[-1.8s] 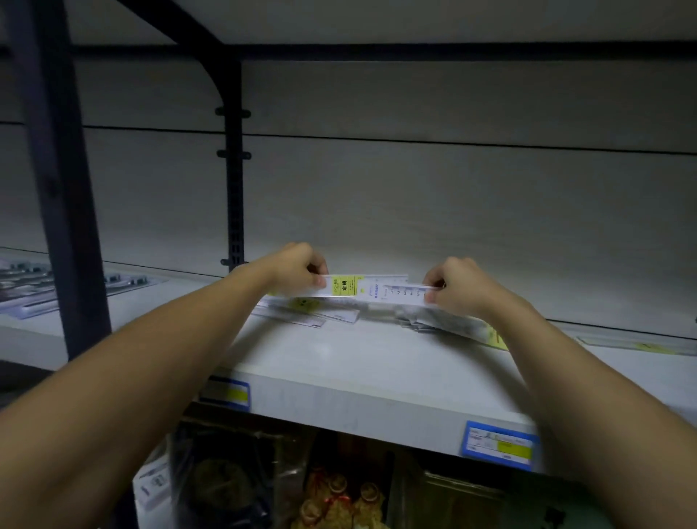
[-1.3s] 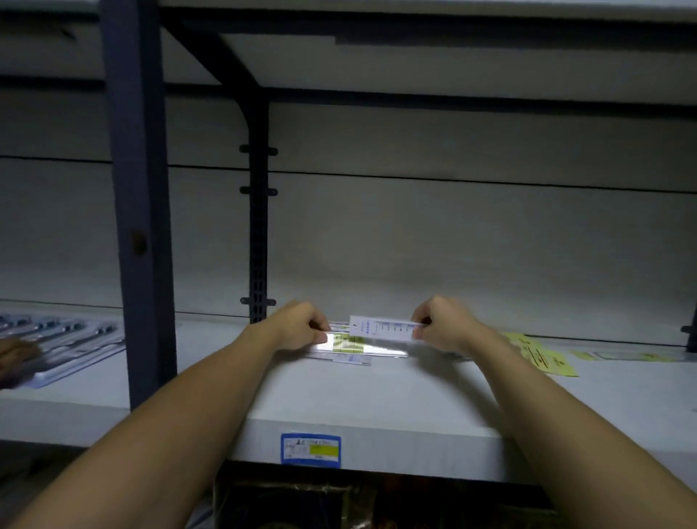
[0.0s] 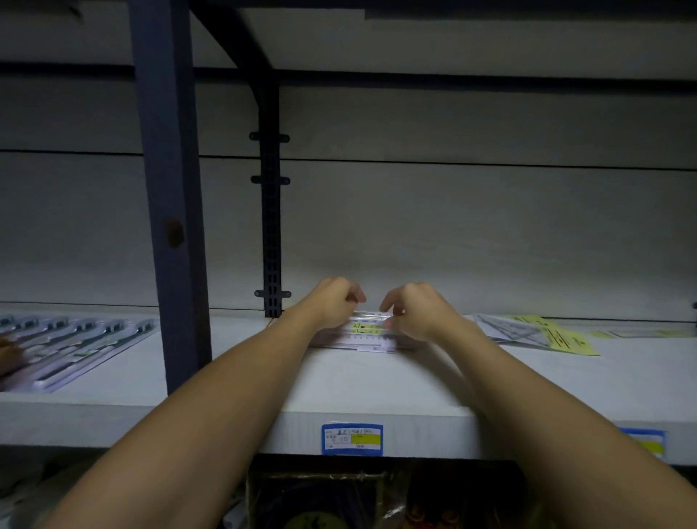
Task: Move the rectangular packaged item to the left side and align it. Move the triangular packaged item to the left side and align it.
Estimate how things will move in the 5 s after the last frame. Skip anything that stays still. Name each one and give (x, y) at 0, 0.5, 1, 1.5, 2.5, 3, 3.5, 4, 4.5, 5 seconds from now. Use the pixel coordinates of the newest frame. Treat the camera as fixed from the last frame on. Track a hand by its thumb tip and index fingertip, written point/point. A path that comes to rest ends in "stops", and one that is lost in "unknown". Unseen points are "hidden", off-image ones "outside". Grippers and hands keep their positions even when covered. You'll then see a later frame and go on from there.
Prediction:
clear packaged ruler with yellow label and tab: (651, 334) (651, 334) (651, 334) (651, 334) hidden hidden (605, 334) (605, 302) (539, 301) (475, 300)
set square pack with yellow header: outside outside outside outside outside outside outside outside outside (611, 325)
left hand: (345, 301)/(361, 301) (442, 306)/(444, 302) (525, 304)/(523, 300) (514, 317)/(513, 313) (679, 325)/(667, 324) (662, 336)/(664, 341) (664, 343)/(649, 328) (646, 310)/(639, 302) (574, 303)/(569, 298) (479, 297)/(486, 301)
right hand: (384, 323)/(382, 309) (480, 323)/(473, 318) (555, 315)/(546, 310) (538, 332)/(541, 324) outside outside outside outside outside/(689, 302) (610, 327)/(597, 312)

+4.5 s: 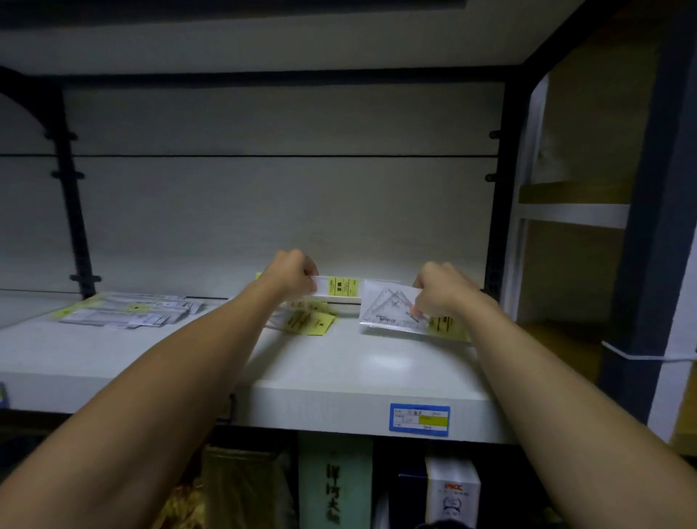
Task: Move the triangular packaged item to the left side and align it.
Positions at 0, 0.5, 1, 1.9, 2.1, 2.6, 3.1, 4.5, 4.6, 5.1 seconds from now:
clear packaged ruler with yellow label and tab: (340, 287) (274, 285) (253, 284) (249, 280) (236, 276) (153, 287) (121, 309) (103, 311) stops
set square pack with yellow header: (411, 310) (300, 304) (265, 312) (263, 317) (263, 317) (263, 317) (263, 317) (263, 317) (269, 316) (250, 283)
left hand: (309, 285)/(314, 281) (233, 279)/(238, 283) (209, 281)/(219, 280) (211, 277)/(218, 281) (198, 272)/(208, 276) (101, 284)/(115, 288) (73, 307)/(89, 312) (270, 298)/(273, 290) (273, 317)/(276, 302) (241, 290)/(250, 275)
right hand: (419, 310)/(414, 285) (316, 307)/(320, 294) (279, 318)/(286, 299) (274, 282)/(290, 267) (264, 274)/(276, 257) (173, 280)/(180, 268) (153, 291)/(148, 282) (315, 288)/(298, 276) (323, 285)/(308, 272) (320, 276)/(318, 273)

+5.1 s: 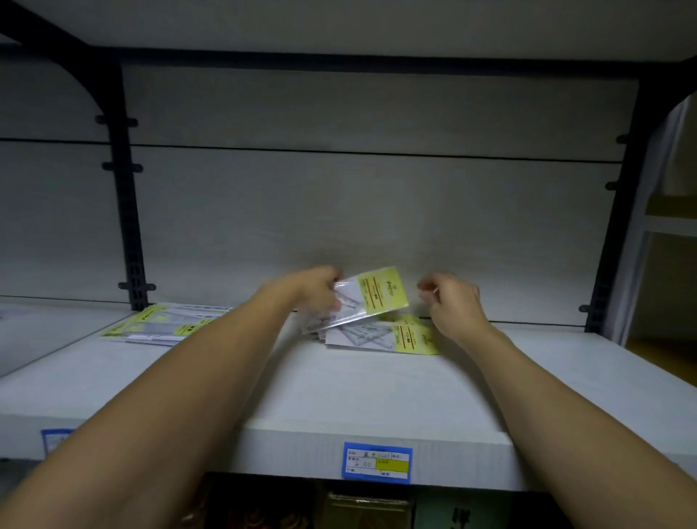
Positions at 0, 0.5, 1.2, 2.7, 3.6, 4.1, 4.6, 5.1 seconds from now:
set square pack with yellow header: (354, 299) (327, 278) (386, 275) (554, 329) (671, 419) (660, 422) stops
set square pack with yellow header: (381, 336) (382, 333) (445, 310) (613, 415) hidden hidden hidden hidden
set square pack with yellow header: hidden hidden hidden hidden (490, 359) (490, 359) (490, 359) (390, 335)
left hand: (335, 305)/(340, 287) (303, 281)/(310, 270) (364, 274)/(365, 266) (499, 324)/(503, 319) (596, 404)/(578, 388) (577, 382)/(565, 368) (402, 310)/(409, 313) (350, 329)/(348, 314)
right hand: (425, 291)/(420, 287) (390, 341)/(389, 300) (462, 303)/(466, 309) (617, 412)/(600, 393) (678, 348)/(659, 341) (639, 335)/(619, 332) (557, 318)/(539, 320) (441, 312)/(433, 307)

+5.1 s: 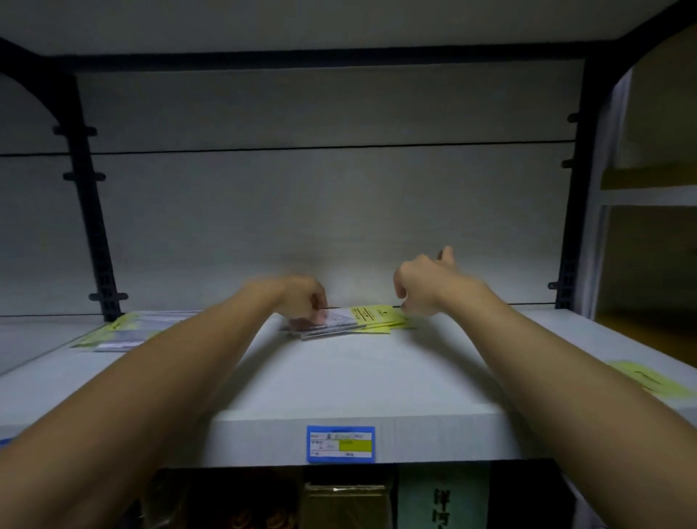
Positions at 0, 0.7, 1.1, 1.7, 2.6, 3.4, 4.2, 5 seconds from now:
set square pack with yellow header: (348, 317) (282, 273) (266, 271) (290, 268) (495, 282) (532, 287) (638, 350) (501, 360)
set square pack with yellow header: hidden (344, 321) (343, 317) (358, 296) (563, 310) (600, 387) stops
left hand: (323, 321)/(321, 308) (269, 275)/(269, 269) (254, 272)/(256, 265) (283, 268)/(284, 263) (434, 283)/(427, 274) (456, 284)/(451, 283) (567, 363)/(549, 358) (447, 294)/(448, 297)
right hand: (410, 297)/(403, 293) (351, 313)/(349, 301) (345, 322)/(343, 297) (367, 293)/(372, 285) (536, 303)/(547, 302) (556, 345)/(558, 338) (530, 288)/(521, 286) (475, 287)/(471, 285)

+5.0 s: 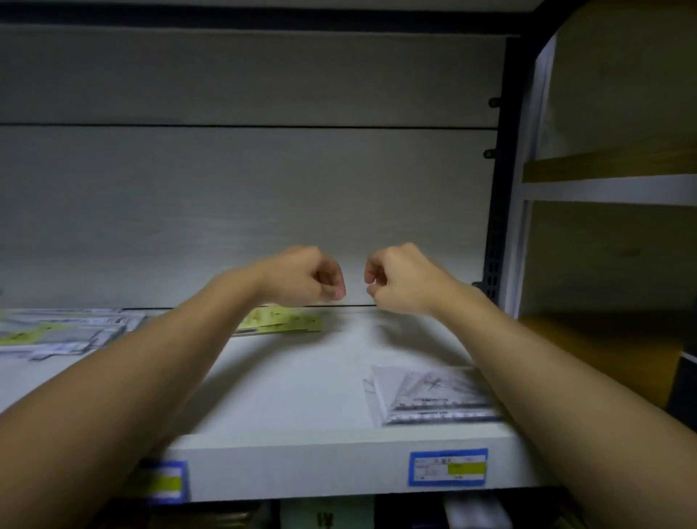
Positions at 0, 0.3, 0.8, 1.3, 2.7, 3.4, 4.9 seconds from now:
set square pack with yellow header: (256, 320) (256, 320) (256, 320) (232, 322) (210, 272) (235, 274) (387, 298)
set square pack with yellow header: hidden hidden hidden hidden (240, 313) (255, 307) (463, 278)
left hand: (342, 295)/(341, 298) (243, 284)/(243, 287) (215, 313)/(207, 309) (217, 320)/(211, 298) (178, 281)/(187, 266) (210, 283)/(210, 281) (370, 298)/(386, 285)
right hand: (374, 287)/(371, 285) (291, 282)/(288, 283) (262, 301)/(260, 290) (277, 293)/(280, 287) (245, 331)/(231, 307) (245, 307)/(253, 283) (455, 286)/(446, 275)

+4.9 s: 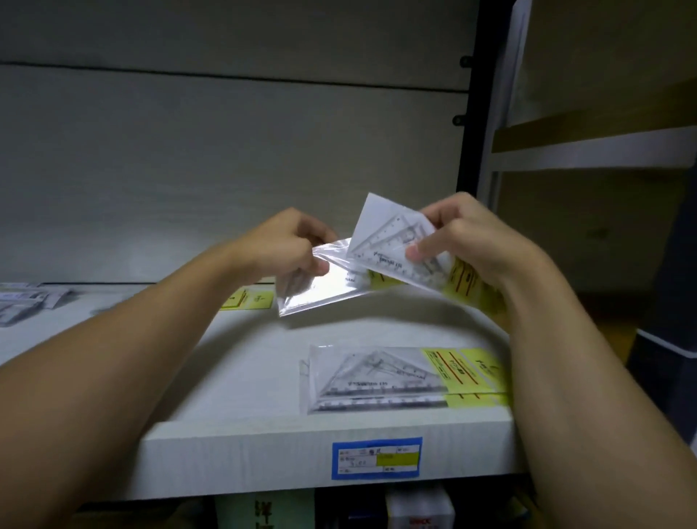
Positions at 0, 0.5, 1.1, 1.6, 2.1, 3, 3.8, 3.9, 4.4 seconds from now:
set square pack with yellow header: (340, 274) (380, 341) (361, 349) (361, 349) hidden hidden hidden hidden hidden
set square pack with yellow header: (419, 251) (426, 270) (404, 357) (404, 348) stops
set square pack with yellow header: (227, 300) (227, 300) (227, 300) (227, 300) (227, 300) (159, 299) (105, 261) (105, 252) (102, 253)
set square pack with yellow header: hidden hidden hidden hidden hidden (208, 300) (208, 300) (174, 298) (161, 304)
left hand: (321, 273)/(340, 259) (346, 349)/(339, 335) (324, 297)/(348, 299) (303, 287)/(320, 284) (162, 268)/(174, 269) (145, 302)/(161, 286) (107, 265)/(107, 252) (106, 259)/(107, 244) (105, 259)/(111, 236)
right hand: (409, 259)/(401, 248) (411, 279)/(400, 270) (390, 358)/(383, 338) (338, 323)/(334, 308) (198, 286)/(197, 279) (200, 272)/(191, 279) (224, 287)/(212, 290) (201, 298)/(209, 287) (173, 313)/(213, 295)

